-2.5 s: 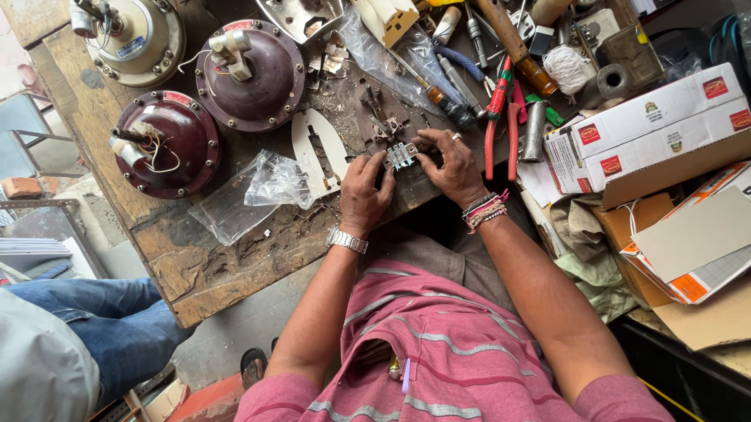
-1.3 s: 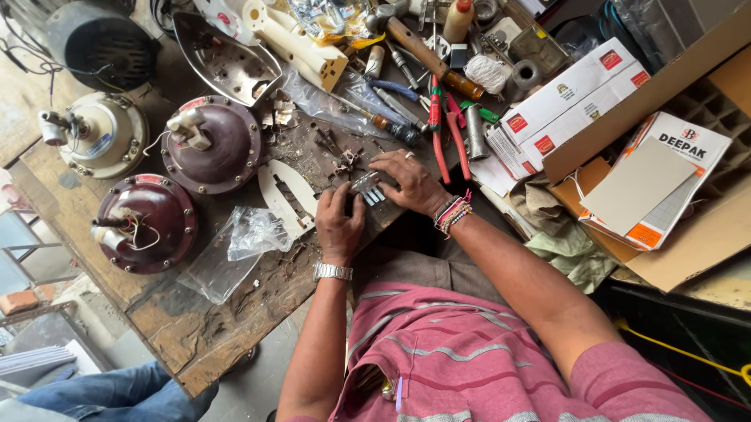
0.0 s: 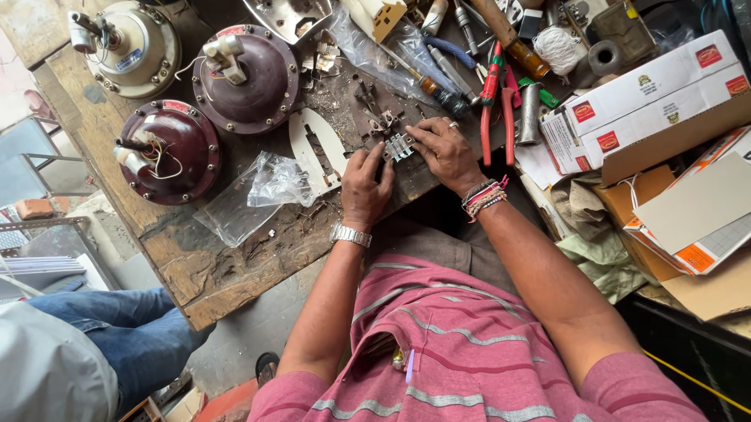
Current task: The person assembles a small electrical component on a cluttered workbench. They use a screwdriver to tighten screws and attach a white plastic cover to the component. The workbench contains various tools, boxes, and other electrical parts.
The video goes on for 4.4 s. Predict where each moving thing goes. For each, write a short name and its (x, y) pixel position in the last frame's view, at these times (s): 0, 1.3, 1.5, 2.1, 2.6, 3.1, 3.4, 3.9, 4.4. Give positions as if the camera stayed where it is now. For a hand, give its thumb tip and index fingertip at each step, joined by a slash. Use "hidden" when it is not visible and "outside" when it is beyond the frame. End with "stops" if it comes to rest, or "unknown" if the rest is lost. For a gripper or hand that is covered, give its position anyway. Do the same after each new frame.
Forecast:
right hand: (413, 147)/(407, 128) (417, 140)/(414, 124) (415, 140)/(413, 125) (416, 140)/(409, 124) (417, 137)/(411, 120) (430, 133)/(421, 103) outside outside unknown

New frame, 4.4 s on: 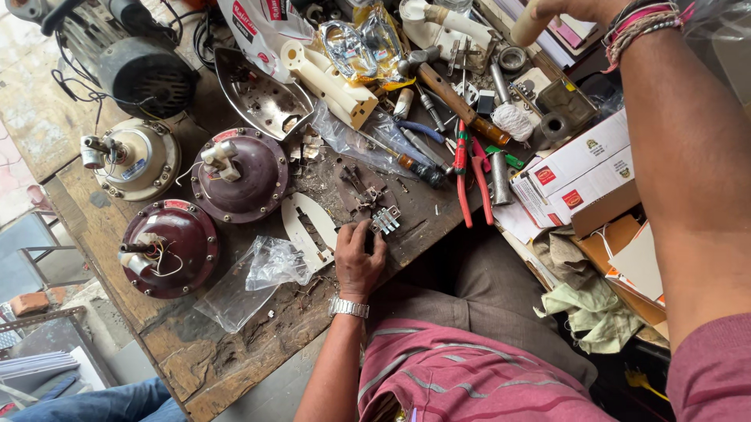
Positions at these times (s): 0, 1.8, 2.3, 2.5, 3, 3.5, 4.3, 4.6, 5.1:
off-white plastic handle piece: (446, 26) hidden hidden hidden (459, 73) (465, 74) hidden hidden hidden
amber-handled screwdriver: (489, 130) (489, 130) (489, 130) (489, 130) (489, 130) (489, 130) (483, 114) (490, 105) (496, 110)
shiny metal cylinder: (500, 178) (500, 178) (500, 178) (500, 178) (500, 178) (500, 178) (500, 178) (500, 178) (500, 207)

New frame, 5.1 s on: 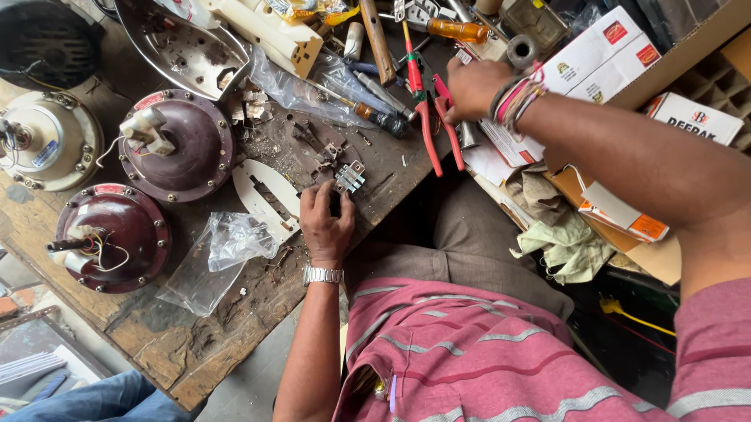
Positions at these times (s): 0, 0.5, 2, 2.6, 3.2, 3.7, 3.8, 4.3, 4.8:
red-handled pliers: (437, 121) (437, 121) (432, 101) (516, 55) (516, 66) (515, 75) stops
large clear plastic bag: (306, 89) (306, 89) (306, 89) (306, 89) (306, 89) (315, 79) (327, 72) (264, 70) (300, 80)
left hand: (343, 194)/(332, 182) (343, 196)/(331, 183) (345, 195)/(334, 182) (343, 193)/(332, 181) (343, 191)/(330, 178) (342, 186)/(329, 172) (342, 186)/(328, 172) (340, 184)/(325, 170) (338, 181)/(322, 167)
right hand: (447, 121)/(461, 76) (455, 62)/(473, 43) (439, 139)/(452, 101) (521, 69)/(534, 62) (467, 95)/(491, 73) (377, 88)/(360, 75) (389, 81)/(377, 72) (281, 52)/(285, 24) (266, 93)/(256, 85)

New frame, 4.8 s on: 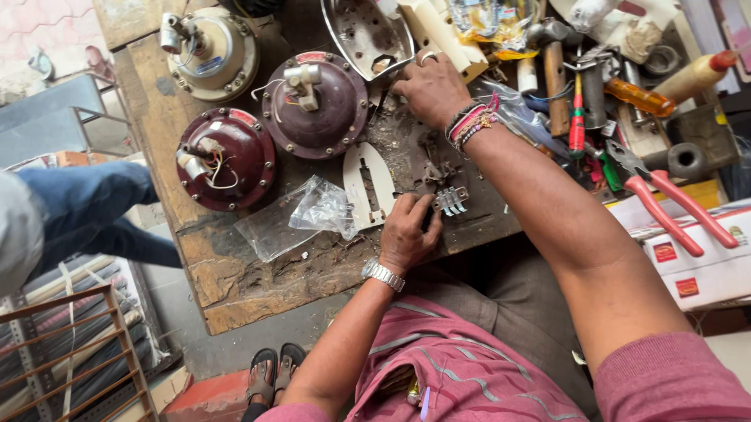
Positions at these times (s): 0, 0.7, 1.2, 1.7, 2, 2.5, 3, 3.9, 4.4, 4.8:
right hand: (405, 105)/(399, 94) (414, 80)/(417, 88) (476, 200)/(470, 190) (474, 200)/(466, 190) (476, 203)/(469, 192) (471, 201)/(462, 193) (470, 200)/(460, 193) (463, 206)/(464, 200) stops

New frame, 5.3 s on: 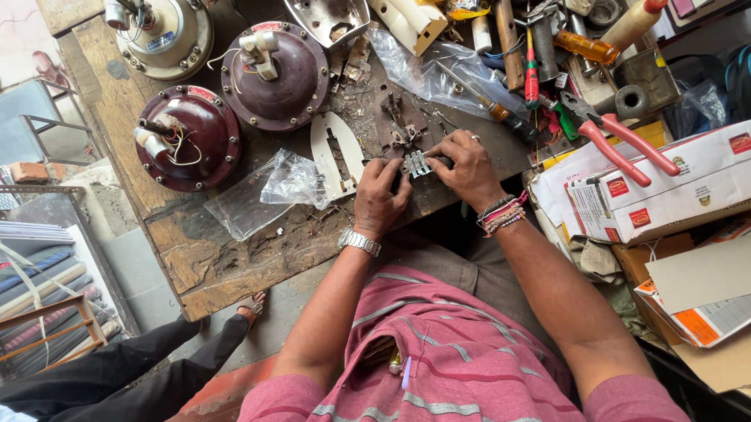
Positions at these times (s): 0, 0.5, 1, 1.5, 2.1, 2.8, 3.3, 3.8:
right hand: (429, 162)/(433, 154) (430, 163)/(432, 153) (428, 160)/(435, 154) (426, 151)/(432, 141) (352, 62)/(342, 67) (355, 69)/(351, 73) (455, 146)/(457, 131) (450, 144)/(453, 135)

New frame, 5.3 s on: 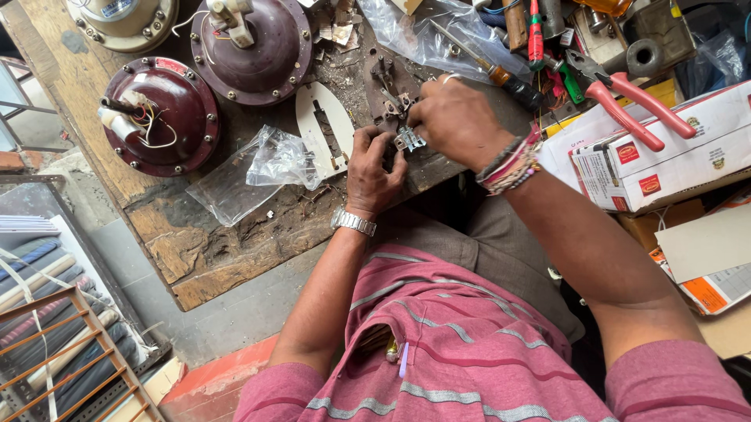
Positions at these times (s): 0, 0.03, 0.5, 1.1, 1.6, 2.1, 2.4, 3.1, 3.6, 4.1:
black-handled screwdriver: (508, 82) (508, 82) (508, 82) (508, 82) (508, 82) (508, 82) (508, 82) (508, 82) (505, 81) (540, 69)
right hand: (419, 130)/(415, 123) (416, 131)/(412, 126) (396, 138)/(401, 139) (399, 141)/(404, 141) (398, 139)/(405, 139) (400, 140)/(406, 141) (401, 139)/(407, 140) (414, 131)/(422, 134) (511, 104)/(521, 81) (533, 90)/(559, 63)

